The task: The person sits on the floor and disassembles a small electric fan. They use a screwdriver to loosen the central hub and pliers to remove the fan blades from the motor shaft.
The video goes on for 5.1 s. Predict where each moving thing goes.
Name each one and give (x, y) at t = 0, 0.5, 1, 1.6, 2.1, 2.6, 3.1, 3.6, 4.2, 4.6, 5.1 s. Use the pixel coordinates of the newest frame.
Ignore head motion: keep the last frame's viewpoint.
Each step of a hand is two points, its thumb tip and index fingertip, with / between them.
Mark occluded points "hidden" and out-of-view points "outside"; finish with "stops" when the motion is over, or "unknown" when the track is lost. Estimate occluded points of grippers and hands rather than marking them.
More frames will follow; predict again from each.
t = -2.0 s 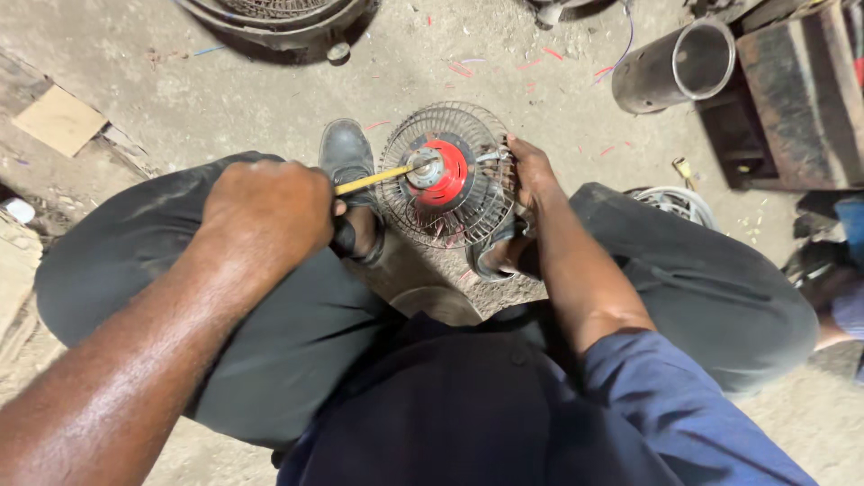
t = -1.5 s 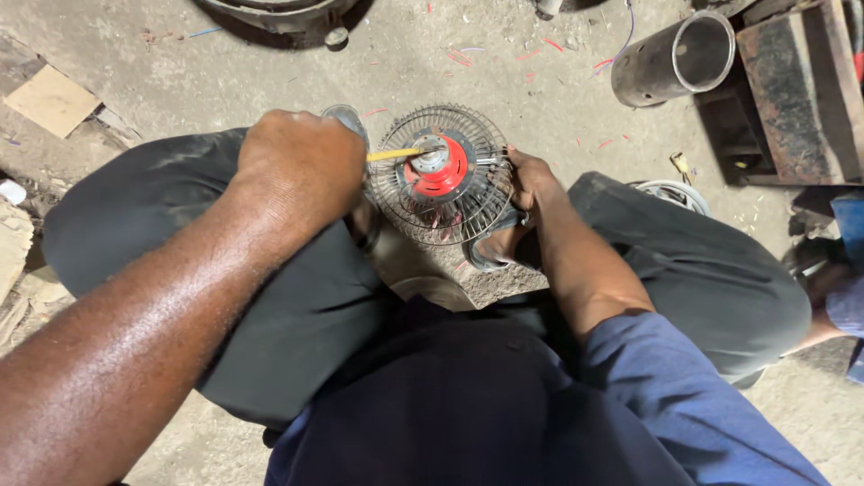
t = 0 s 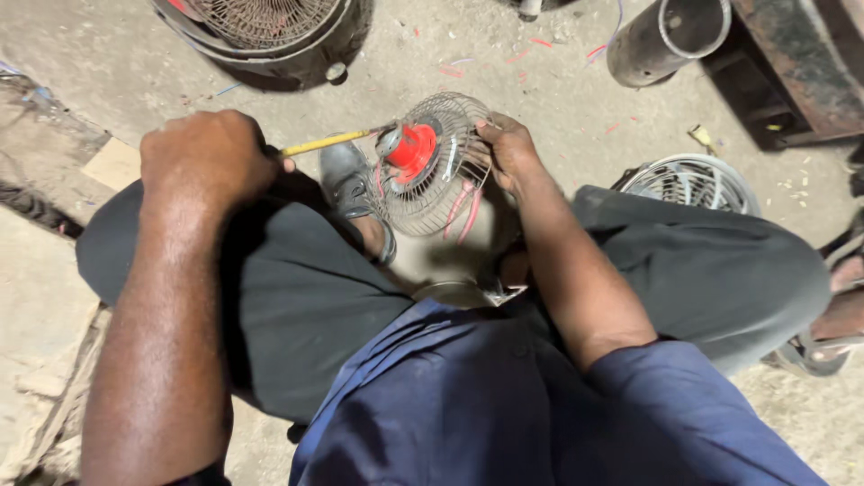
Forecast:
small wire fan grille with red motor: (432, 165) (430, 160) (422, 160) (405, 141) (393, 115) (382, 128) (369, 121) (351, 136) (363, 143) (370, 142) (362, 140)
yellow screwdriver with green handle: (313, 144) (490, 44) (473, 63) (421, 15) outside outside (449, 50) (424, 85) (528, 109) (542, 74) (542, 74)
small silver wrench: (451, 157) (451, 157) (451, 157) (451, 157) (457, 142) (455, 123) (402, 82) (403, 111) (525, 147) (441, 124) (293, 82)
pliers with pink handles: (464, 205) (464, 205) (464, 205) (464, 205) (464, 205) (464, 205) (464, 205) (464, 205) (464, 205) (464, 205) (472, 185)
left hand: (291, 165)/(240, 152) (384, 123)/(386, 105) (422, 144)/(406, 113) (425, 132)/(385, 92) (391, 120)/(372, 80) (352, 120)/(362, 89) (411, 113)/(389, 124) (420, 121)/(392, 118) (337, 118)/(322, 95) (349, 74)/(343, 104) (308, 78)/(304, 95)
right hand: (477, 117)/(470, 110) (466, 123)/(471, 95) (435, 127)/(424, 95) (467, 183)/(483, 177) (447, 151)/(460, 149) (440, 129)/(438, 137) (401, 83)/(395, 88) (399, 123)/(405, 118) (519, 158)/(534, 147) (399, 110)/(400, 100) (460, 190)/(468, 192)

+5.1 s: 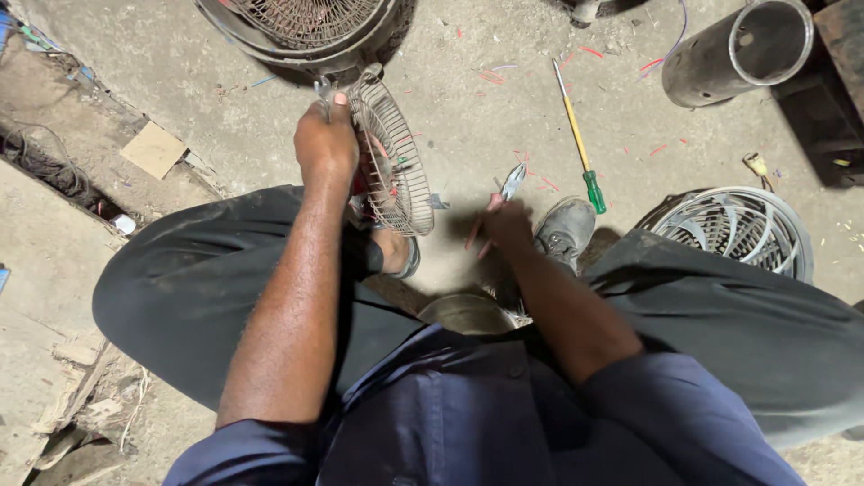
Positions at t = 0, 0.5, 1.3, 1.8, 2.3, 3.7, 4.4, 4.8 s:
small wire fan grille with red motor: (390, 159) (393, 159) (496, 214) (467, 207) (446, 205) (481, 184) (485, 177) (485, 177)
small silver wrench: (324, 97) (334, 98) (470, 226) (400, 134) (461, 184) (470, 165) (589, 235) (612, 190)
pliers with pink handles: (499, 205) (507, 198) (543, 98) (525, 184) (509, 193) (551, 241) (589, 260) (612, 226)
left hand: (340, 95)/(335, 109) (349, 102)/(338, 103) (456, 205)/(465, 200) (409, 158)/(412, 149) (497, 195)/(489, 189) (494, 188)/(490, 176) (566, 242)/(598, 212) (608, 214)/(607, 194)
right hand: (486, 207)/(495, 210) (493, 211)/(496, 211) (522, 130)/(521, 111) (511, 193)/(500, 182) (490, 196)/(483, 189) (541, 256)/(533, 244) (579, 251)/(571, 258) (621, 239)/(631, 192)

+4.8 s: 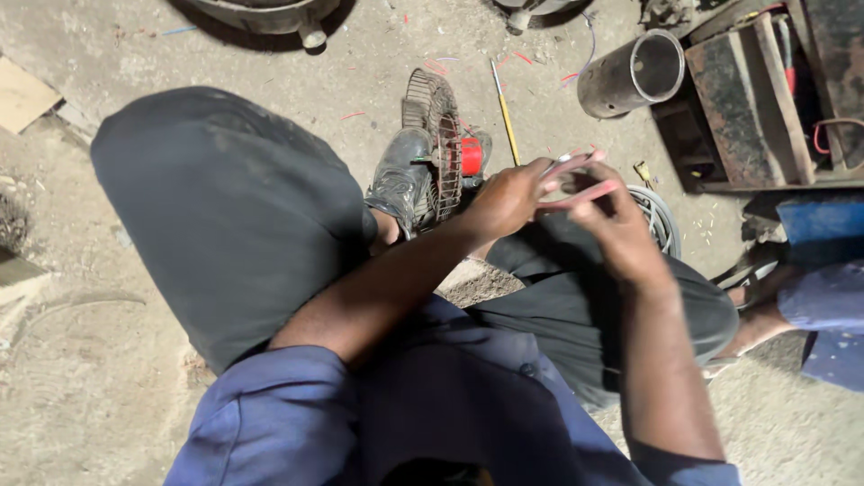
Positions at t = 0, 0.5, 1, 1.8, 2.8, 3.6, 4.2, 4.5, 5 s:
small silver wrench: (556, 167) (476, 165) (416, 164) hidden (442, 171) hidden hidden hidden (400, 115)
pliers with pink handles: (570, 186) (599, 133) (537, 110) (524, 98) (515, 72) (518, 77) (514, 76) (517, 78) (524, 82)
left hand: (552, 189)/(550, 172) (439, 43)/(449, 66) (417, 162)/(408, 168) (439, 171)/(440, 176) (452, 163)/(457, 166) (452, 169)/(448, 179) (456, 185)/(455, 187) (449, 165)/(444, 167) (420, 114)/(407, 119)
right hand: (574, 201)/(579, 163) (622, 102)/(626, 105) (528, 103)/(531, 70) (531, 83)/(527, 47) (524, 28)/(531, 7) (531, 36)/(524, 35) (524, 32)/(519, 22) (525, 37)/(522, 26) (538, 35)/(532, 33)

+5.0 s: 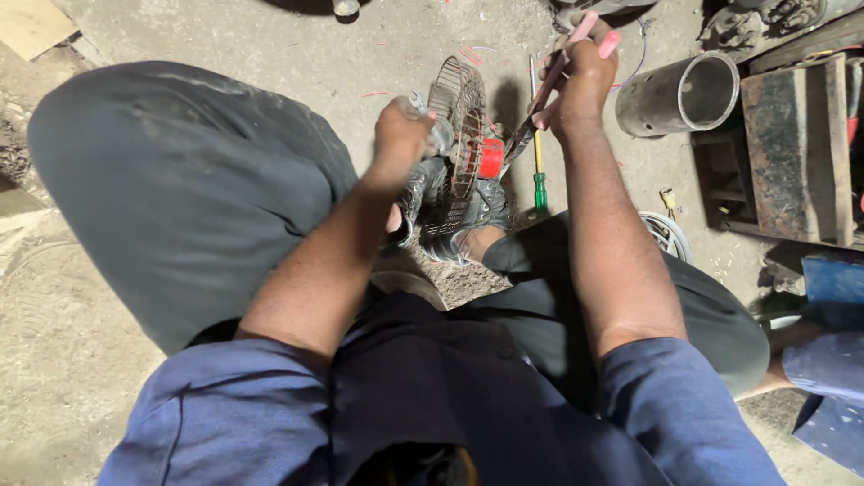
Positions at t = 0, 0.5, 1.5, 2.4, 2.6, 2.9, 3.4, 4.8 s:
small silver wrench: (417, 105) (446, 123) hidden hidden hidden hidden hidden hidden
left hand: (438, 108)/(424, 111) (451, 128)/(438, 106) (452, 168)/(448, 148) (460, 134)/(452, 123) (476, 146)/(474, 127) (475, 91)/(458, 126) (455, 113)/(453, 104) (485, 141)/(481, 125)
right hand: (577, 42)/(571, 38) (579, 39)/(575, 25) (578, 42)/(571, 36) (571, 45)/(573, 32) (564, 46)/(565, 29) (566, 48)/(568, 29) (569, 43)/(567, 31) (562, 66)/(562, 42)

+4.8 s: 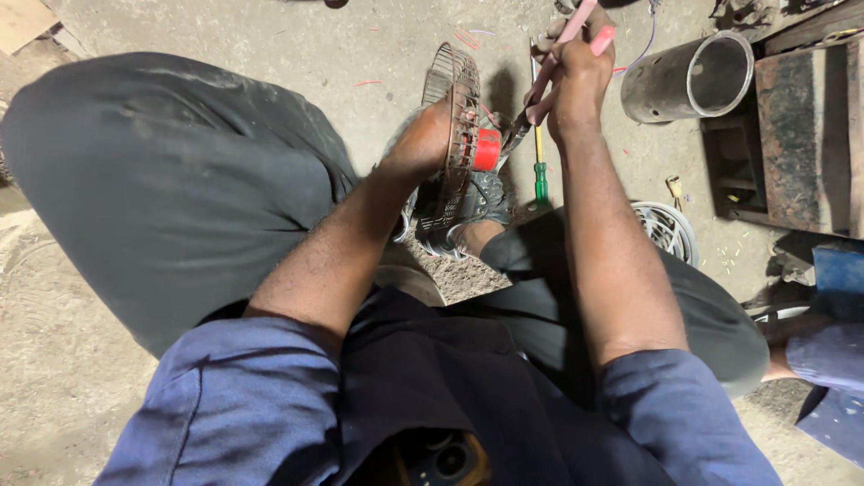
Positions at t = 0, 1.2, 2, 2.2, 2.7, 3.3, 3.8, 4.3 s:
left hand: (484, 131)/(480, 114) (479, 123)/(475, 104) (475, 97)/(471, 77) (455, 63)/(441, 87) (452, 85)/(455, 91) (456, 96)/(452, 77) (448, 132)/(448, 101) (473, 136)/(472, 103)
right hand: (565, 51)/(565, 25) outside/(581, 4) (570, 26)/(573, 18) (581, 24)/(579, 27) (597, 39)/(597, 17) (600, 29)/(596, 12) (594, 26)/(589, 11) (589, 27)/(584, 10)

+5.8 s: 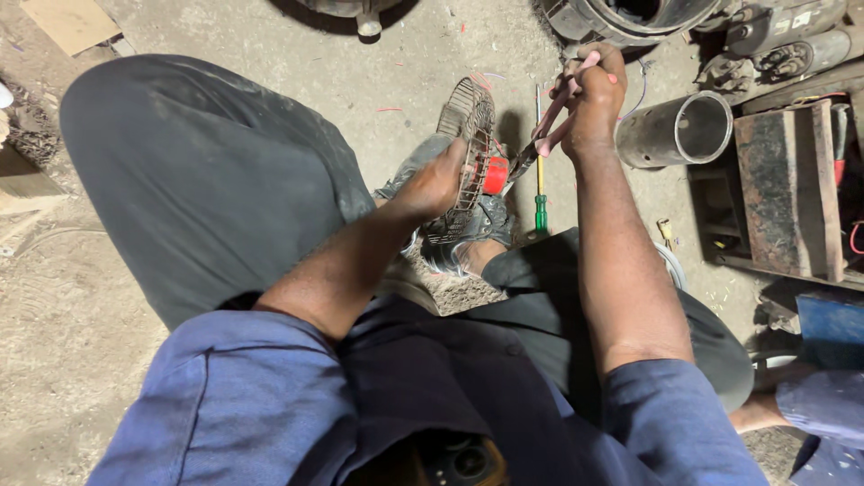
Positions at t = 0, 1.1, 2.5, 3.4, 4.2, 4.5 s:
small silver wrench: hidden (456, 109) (456, 173) hidden hidden hidden
left hand: (460, 169)/(459, 154) (456, 118)/(455, 112) (442, 205)/(448, 177) (471, 122)/(462, 141) (457, 108)/(458, 120) (453, 113)/(448, 131)

